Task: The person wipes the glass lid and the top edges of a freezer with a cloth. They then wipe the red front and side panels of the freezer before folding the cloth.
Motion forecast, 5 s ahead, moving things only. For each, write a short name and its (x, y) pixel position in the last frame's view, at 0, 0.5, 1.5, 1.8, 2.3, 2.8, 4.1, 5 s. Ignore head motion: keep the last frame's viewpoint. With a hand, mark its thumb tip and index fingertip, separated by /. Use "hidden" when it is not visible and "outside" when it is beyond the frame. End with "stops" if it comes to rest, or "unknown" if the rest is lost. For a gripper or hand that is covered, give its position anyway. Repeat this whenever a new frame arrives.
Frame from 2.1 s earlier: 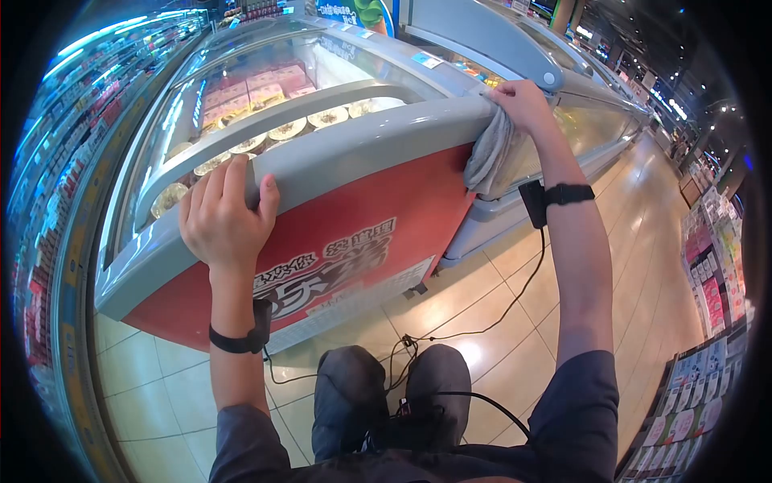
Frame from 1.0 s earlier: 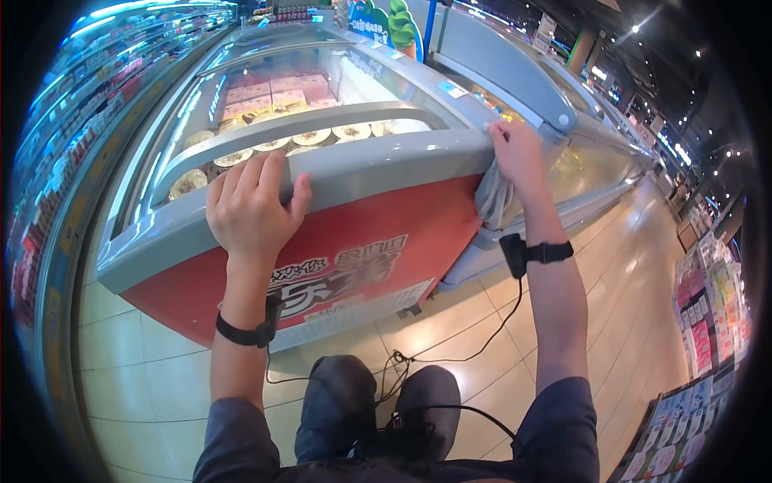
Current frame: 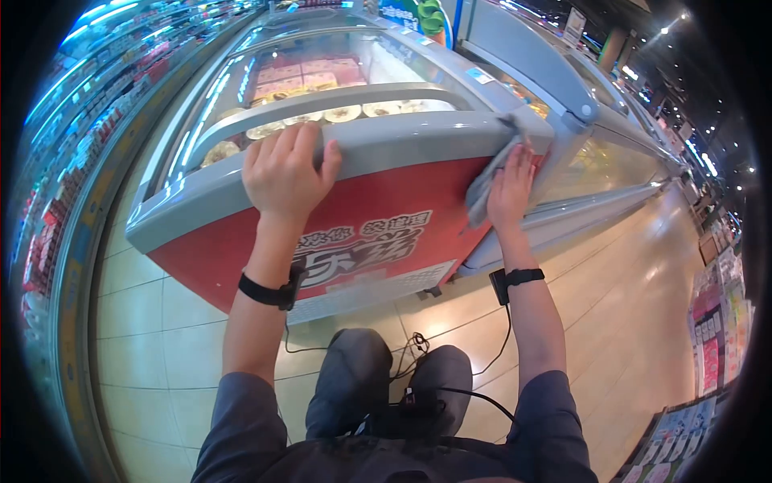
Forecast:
gray cleaning cloth: (492, 176) (488, 149) (460, 193) (312, 208) (367, 195) (414, 204) (399, 192) (460, 223)
left hand: (328, 139)/(314, 130) (317, 137)/(311, 135) (163, 184)/(163, 174) (158, 192)/(171, 187) (155, 197)/(168, 194) (164, 192)/(172, 178) stops
right hand: (493, 173)/(506, 144) (464, 154)/(490, 125) (463, 181)/(500, 170) (293, 238)/(294, 208) (336, 216)/(353, 185) (398, 209)/(415, 179) (380, 208)/(394, 180) (465, 192)/(486, 186)

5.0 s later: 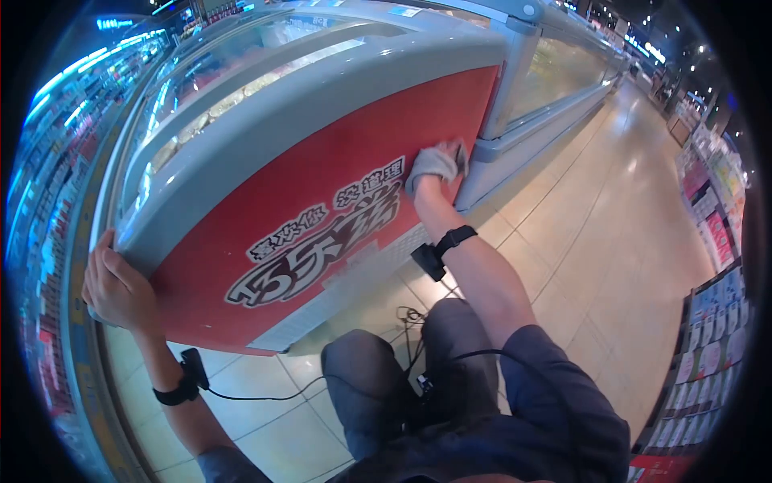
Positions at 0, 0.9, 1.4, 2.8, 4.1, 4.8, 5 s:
gray cleaning cloth: (435, 164) (473, 98) (431, 221) (407, 204) (217, 238) (199, 319) (226, 341)
left hand: (107, 250)/(109, 232) (106, 248)/(111, 236) (102, 251)/(106, 235) (109, 251)/(109, 234) (106, 273)/(116, 260) (78, 262)/(95, 238) (129, 401)/(124, 370)
right hand: (430, 130)/(449, 118) (460, 92)/(482, 75) (430, 204)/(439, 201) (371, 214)/(382, 199) (207, 290)/(190, 271) (205, 345)/(185, 346) (240, 355)/(222, 356)

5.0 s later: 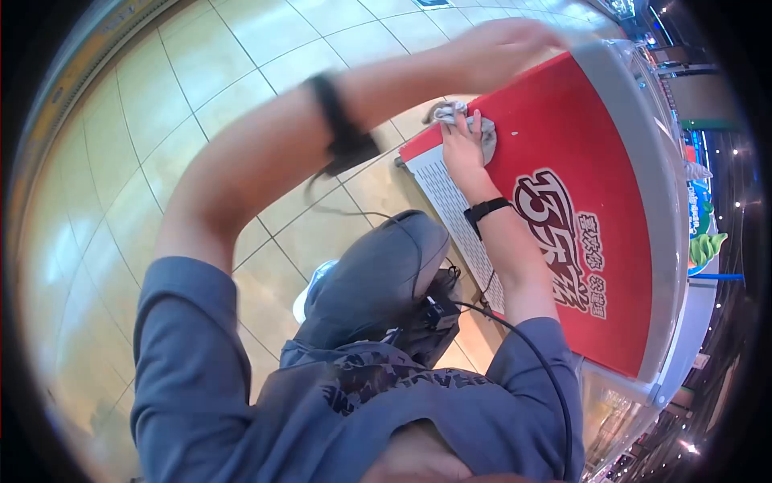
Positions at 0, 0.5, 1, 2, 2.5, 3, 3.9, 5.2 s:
gray cleaning cloth: (468, 126) (556, 98) (551, 68) (608, 75) (614, 76) (608, 70) (610, 65) (555, 83)
left hand: (547, 45)/(562, 52) (494, 154)/(511, 118) (579, 120)/(580, 79) (621, 106)/(627, 101) (639, 118)/(631, 115) (628, 92)/(613, 98) (615, 76)/(603, 88) (631, 87)/(612, 87)
right hand: (451, 138)/(446, 114) (543, 108)/(533, 79) (690, 213)/(694, 191) (690, 211)/(692, 200) (691, 210)/(691, 205) (685, 205)/(682, 207) (684, 209)/(685, 207) (680, 208)/(682, 201)

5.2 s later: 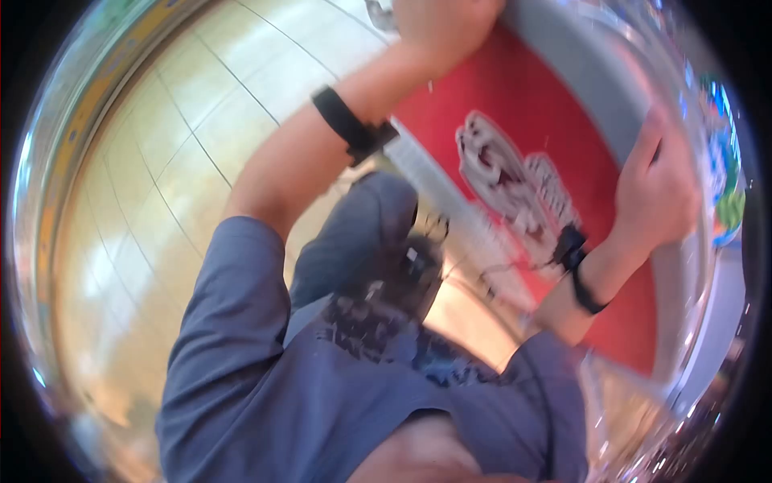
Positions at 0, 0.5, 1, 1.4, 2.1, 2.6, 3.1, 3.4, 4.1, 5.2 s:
gray cleaning cloth: (380, 14) (414, 30) (443, 46) (464, 59) (402, 109) (402, 91) (365, 95) (364, 75) (373, 97) outside

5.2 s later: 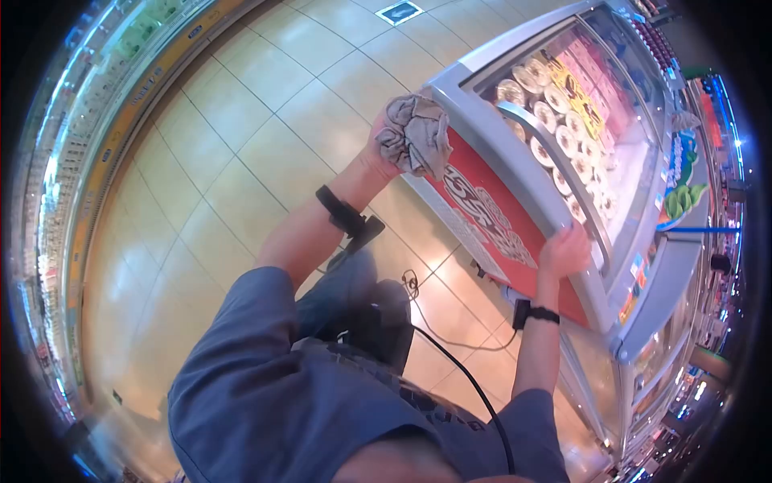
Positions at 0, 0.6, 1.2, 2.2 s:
gray cleaning cloth: (415, 135) (435, 341) (403, 119) (584, 250)
left hand: (409, 93)/(437, 94) (441, 337)/(441, 313) (326, 168)/(337, 149) (474, 125)/(468, 131)
right hand: (566, 226)/(575, 218) (436, 356)/(451, 309) (526, 126)/(495, 116) (552, 188)/(553, 187)

